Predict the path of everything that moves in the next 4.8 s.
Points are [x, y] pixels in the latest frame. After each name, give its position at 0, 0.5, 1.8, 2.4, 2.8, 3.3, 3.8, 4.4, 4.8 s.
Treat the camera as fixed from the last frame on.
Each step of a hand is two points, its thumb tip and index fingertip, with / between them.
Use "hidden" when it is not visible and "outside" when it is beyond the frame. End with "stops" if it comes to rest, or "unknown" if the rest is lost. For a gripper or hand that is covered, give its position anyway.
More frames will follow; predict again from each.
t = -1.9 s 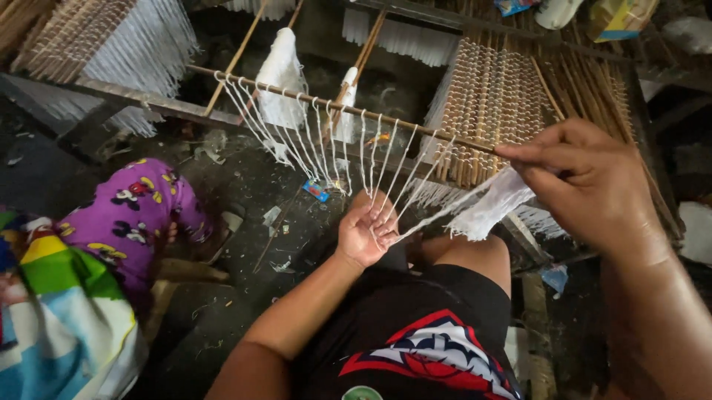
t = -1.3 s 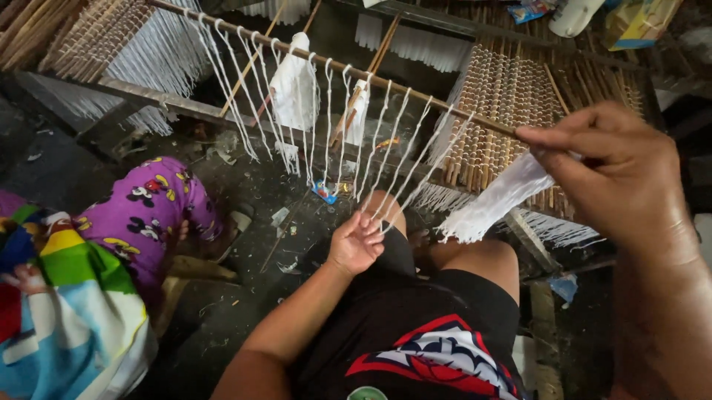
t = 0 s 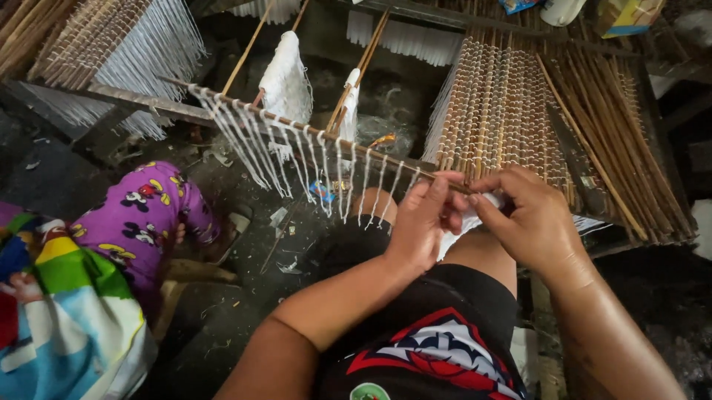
dark wooden stick with spaced white strings: [337, 141] [302, 130] [317, 136] [313, 140] [313, 138] [317, 134] [312, 127] [322, 129] [319, 124]
bundle of white strings: [463, 226] [458, 226] [469, 232] [466, 237] [460, 236] [469, 235] [462, 237] [468, 238] [479, 233]
left hand: [441, 180]/[462, 180] [412, 171]/[429, 173] [448, 208]/[455, 202] [463, 220]/[468, 215] [447, 191]/[461, 184] [468, 223]/[464, 219] [448, 196]/[453, 189] [466, 214]/[466, 216] [470, 214]/[477, 214]
right hand: [479, 199]/[477, 190] [518, 204]/[494, 206] [527, 205]/[503, 196] [524, 208]/[499, 230] [518, 211]/[492, 205] [520, 213]/[501, 205] [525, 212]/[500, 202] [529, 211]/[503, 208] [535, 214]/[503, 201]

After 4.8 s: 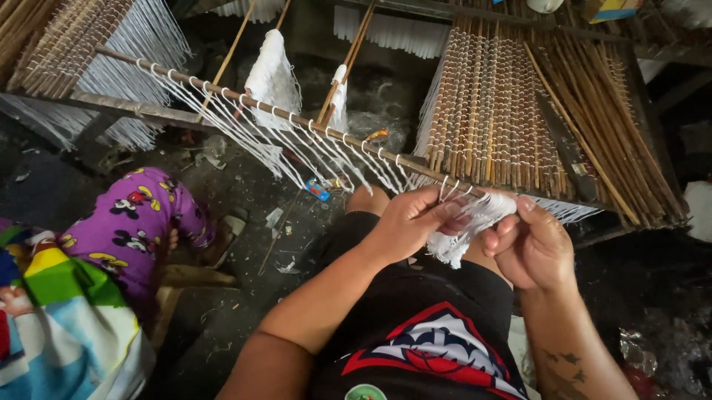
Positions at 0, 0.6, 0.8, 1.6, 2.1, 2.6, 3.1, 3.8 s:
dark wooden stick with spaced white strings: [303, 122] [299, 120] [299, 127] [299, 127] [298, 115] [283, 109] [313, 110] [372, 81]
bundle of white strings: [469, 226] [468, 227] [465, 230] [466, 226] [470, 227] [462, 231] [475, 220] [542, 180]
left hand: [459, 206]/[465, 207] [450, 212]/[453, 206] [455, 210]/[458, 205] [441, 205]/[432, 211] [427, 182]/[420, 205] [415, 181]/[406, 187] [413, 182]/[418, 190] [412, 201]/[414, 223]
right hand: [525, 204]/[492, 192] [528, 201]/[503, 213] [528, 206]/[506, 228] [523, 207]/[499, 208] [527, 201]/[513, 234] [523, 209]/[496, 215] [537, 193]/[509, 195] [625, 136]/[591, 142]

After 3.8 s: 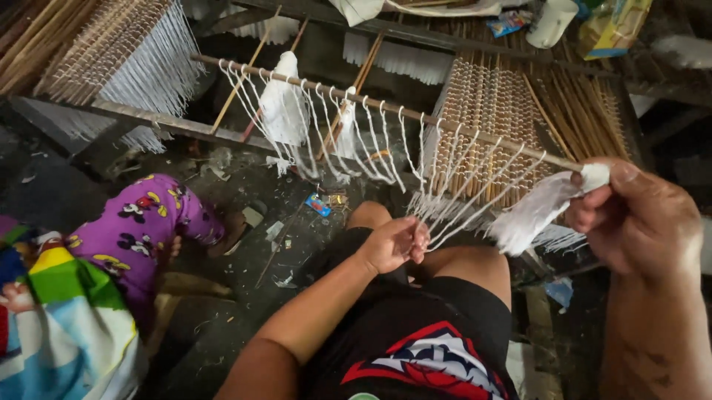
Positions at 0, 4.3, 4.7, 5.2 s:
dark wooden stick with spaced white strings: [384, 106] [504, 128] [547, 136] [490, 54]
bundle of white strings: [542, 206] [667, 238] [705, 246] [684, 273]
left hand: [416, 220]/[416, 242] [305, 77]/[314, 74] [317, 88]/[339, 74] [342, 58]/[345, 49]
right hand: [619, 168]/[587, 172] outside outside outside

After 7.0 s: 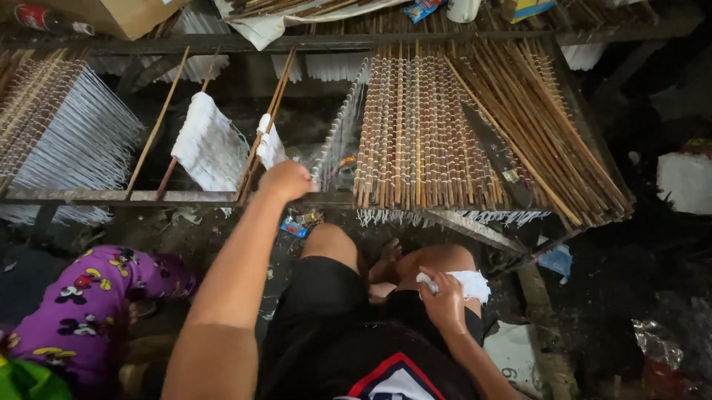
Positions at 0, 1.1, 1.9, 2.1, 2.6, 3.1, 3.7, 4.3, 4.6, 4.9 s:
dark wooden stick with spaced white strings: [339, 117] [363, 120] [362, 126] stops
bundle of white strings: [461, 284] [460, 285] [465, 286] [472, 288] [463, 286] [477, 274] [533, 262] [526, 262] [517, 264] [517, 262]
light bamboo stick: hidden hidden hidden hidden hidden [421, 50] [372, 206] [366, 215] stops
left hand: [315, 188]/[301, 196] [361, 188]/[355, 175] [563, 217]/[563, 216] [567, 217]/[571, 213] [591, 183]/[606, 179] [251, 27]/[235, 28] [219, 186]/[210, 183] [212, 202]/[204, 194] stops
right hand: [423, 281]/[421, 268] [419, 283]/[419, 269] [421, 292]/[425, 287] [418, 292]/[422, 286] [417, 287]/[420, 272] [473, 277]/[479, 256] [573, 241]/[605, 233] [562, 242]/[597, 232] [558, 242]/[593, 232] [556, 241]/[591, 232]

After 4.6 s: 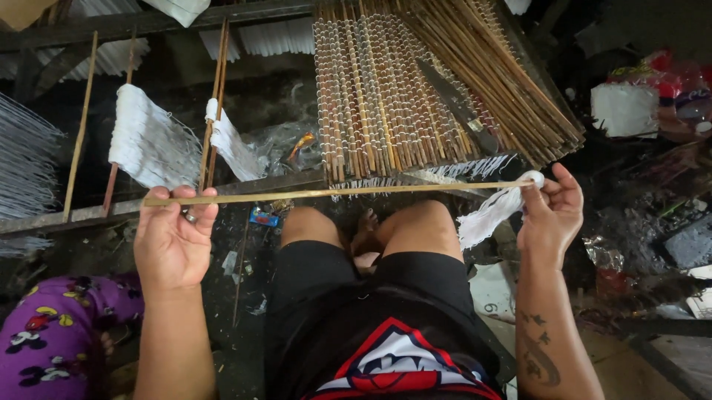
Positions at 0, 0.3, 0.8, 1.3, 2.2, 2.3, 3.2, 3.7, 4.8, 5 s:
bundle of white strings: [494, 210] [493, 209] [496, 211] [505, 205] [493, 205] [493, 205] [458, 221] [368, 226] [364, 239] [363, 237]
light bamboo stick: [345, 191] [344, 191] [347, 194] [366, 201] [377, 206] [374, 211] [339, 212] [380, 200] [368, 206] [370, 199]
left hand: [178, 204]/[166, 199] [176, 206]/[165, 201] [180, 211]/[170, 205] [205, 234]/[198, 229] [228, 247]/[226, 247] [223, 248]/[216, 245] [166, 223]/[159, 220] [231, 198]/[219, 195] [356, 210]/[360, 208] [317, 206]/[325, 202]
right hand: [528, 182]/[557, 167] [526, 182]/[555, 168] [525, 183]/[566, 167] [536, 180]/[589, 167] [526, 182]/[578, 164] [542, 181]/[575, 164] [508, 212]/[502, 197] [400, 206]/[397, 195] [387, 207]/[363, 200] [389, 203]/[363, 192]

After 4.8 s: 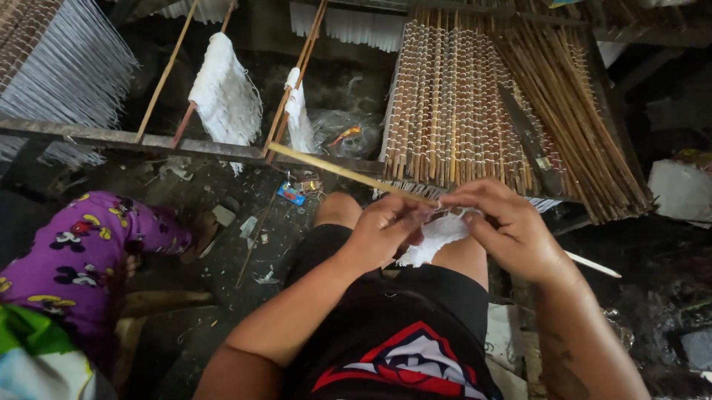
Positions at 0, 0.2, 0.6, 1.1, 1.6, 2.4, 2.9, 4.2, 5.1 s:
bundle of white strings: [436, 237] [436, 235] [444, 232] [430, 227] [427, 233] [425, 232] [415, 238] [438, 227] [407, 215]
light bamboo stick: [445, 208] [451, 201] [451, 201] [447, 199] [444, 199] [440, 196] [434, 200] [457, 192] [441, 178]
left hand: [428, 208]/[431, 207] [394, 194]/[400, 192] [395, 192]/[406, 197] [409, 197]/[414, 192] [411, 205]/[412, 209] [389, 188]/[394, 189] [369, 183]/[369, 193] [334, 172]/[333, 175] [385, 172]/[399, 155]
right hand: [468, 213]/[448, 200] [472, 210]/[450, 193] [465, 211]/[453, 192] [455, 205]/[443, 184] [446, 204]/[436, 184] [450, 207]/[437, 193] [444, 211]/[418, 193] [468, 205]/[458, 193] [429, 182]/[405, 167]

